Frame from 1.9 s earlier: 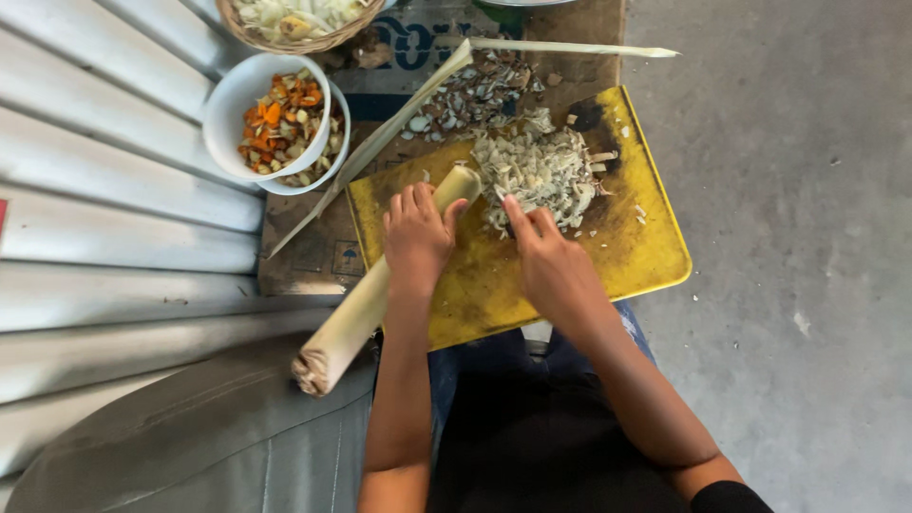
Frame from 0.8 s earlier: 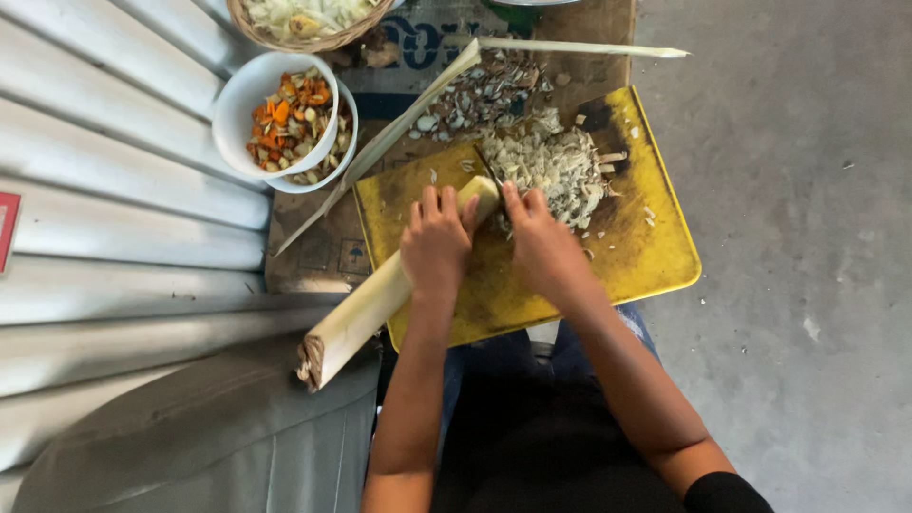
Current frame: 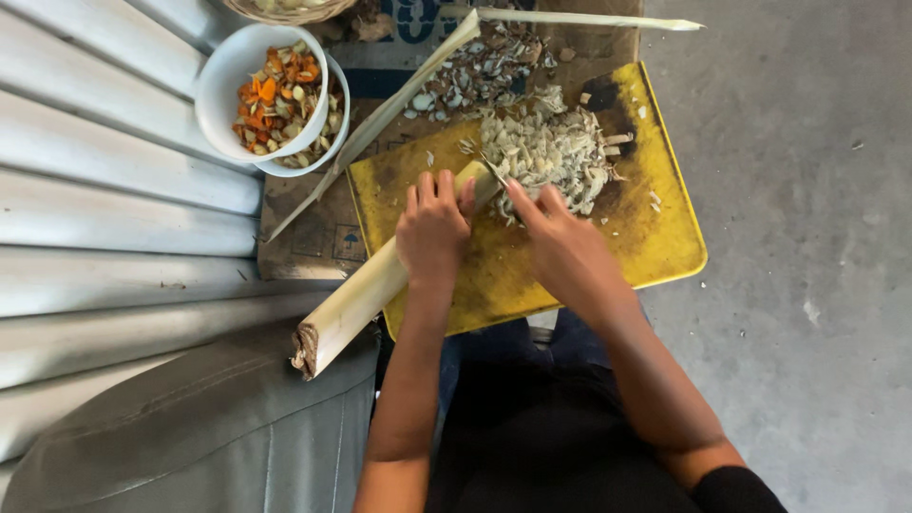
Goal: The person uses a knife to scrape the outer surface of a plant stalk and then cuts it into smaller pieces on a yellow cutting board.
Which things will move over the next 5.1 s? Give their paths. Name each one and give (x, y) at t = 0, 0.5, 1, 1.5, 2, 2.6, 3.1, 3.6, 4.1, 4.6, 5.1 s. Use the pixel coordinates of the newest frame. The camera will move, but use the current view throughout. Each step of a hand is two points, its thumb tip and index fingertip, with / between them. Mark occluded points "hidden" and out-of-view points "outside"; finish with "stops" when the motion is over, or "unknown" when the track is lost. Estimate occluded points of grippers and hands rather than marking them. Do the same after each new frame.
small knife with red and black handle: (506, 184) (505, 171) (503, 190) (512, 205) (514, 214) (508, 206) (508, 204) (511, 173) (501, 191) (514, 216) (500, 191)
left hand: (468, 177)/(445, 186) (469, 175)/(443, 181) (466, 172)/(441, 183) (462, 170)/(443, 179) (455, 170)/(440, 183) (454, 171)/(438, 184) (449, 169)/(438, 180) (487, 184)/(442, 182) (469, 176)/(443, 175) (467, 177)/(435, 173) (466, 172)/(435, 168)
right hand: (540, 241)/(514, 183) (534, 225)/(511, 152) (524, 249)/(512, 187) (526, 263)/(523, 204) (532, 276)/(522, 208) (526, 269)/(519, 205) (528, 264)/(521, 202) (540, 235)/(525, 168) (520, 254)/(513, 192) (541, 280)/(524, 214) (524, 255)/(511, 192)

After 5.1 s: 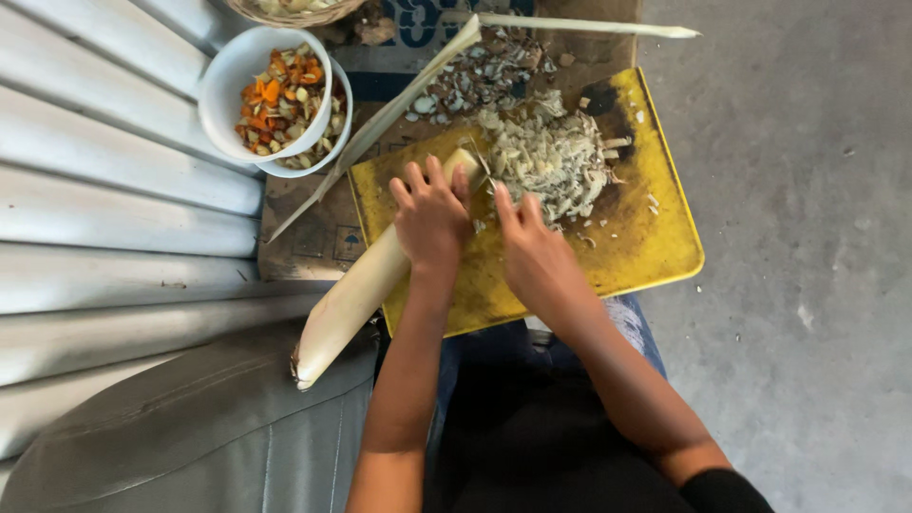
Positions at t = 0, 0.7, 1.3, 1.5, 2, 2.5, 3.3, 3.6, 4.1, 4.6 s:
thick pale plant stalk: (382, 266) (387, 268) (388, 268) (390, 268) (390, 267) (393, 268) (377, 259) (399, 287) stops
small knife with red and black handle: (494, 185) (509, 197) (499, 184) (508, 219) (500, 185) (494, 172) (538, 228) (528, 215) (493, 197) (509, 212)
left hand: (461, 168)/(430, 163) (459, 166)/(432, 170) (458, 167)/(431, 171) (456, 166)/(430, 172) (457, 163)/(432, 173) (463, 162)/(429, 167) (464, 186)/(436, 173) (468, 189)/(436, 191) (464, 185)/(434, 188) (463, 186)/(432, 183)
right hand: (518, 248)/(505, 186) (535, 255)/(518, 195) (523, 241)/(508, 180) (531, 284)/(519, 222) (525, 244)/(510, 181) (508, 223)/(501, 165) (565, 265)/(551, 223) (553, 259)/(540, 210) (520, 256)/(503, 199) (541, 263)/(518, 211)

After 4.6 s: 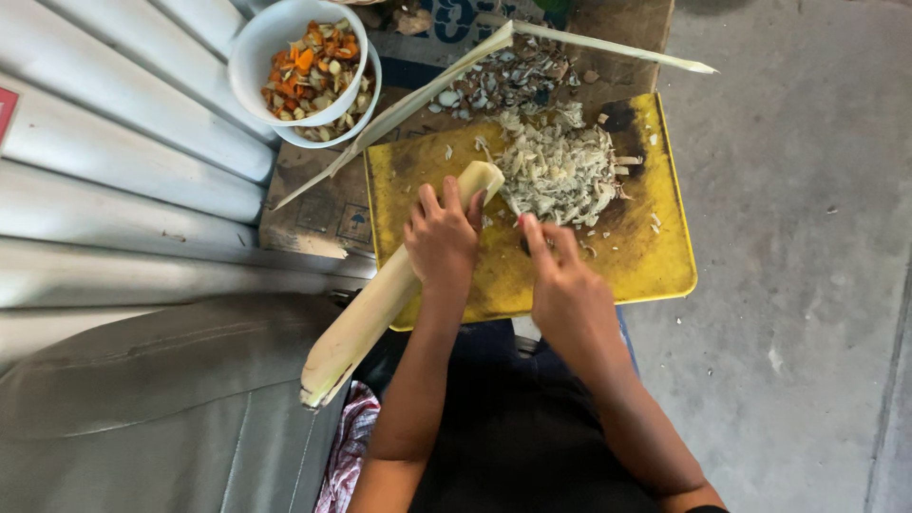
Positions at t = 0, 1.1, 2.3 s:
small knife with red and black handle: (522, 219) (507, 215) (510, 191)
right hand: (545, 274)/(530, 220) (530, 280)/(519, 218) (527, 244)/(520, 186)

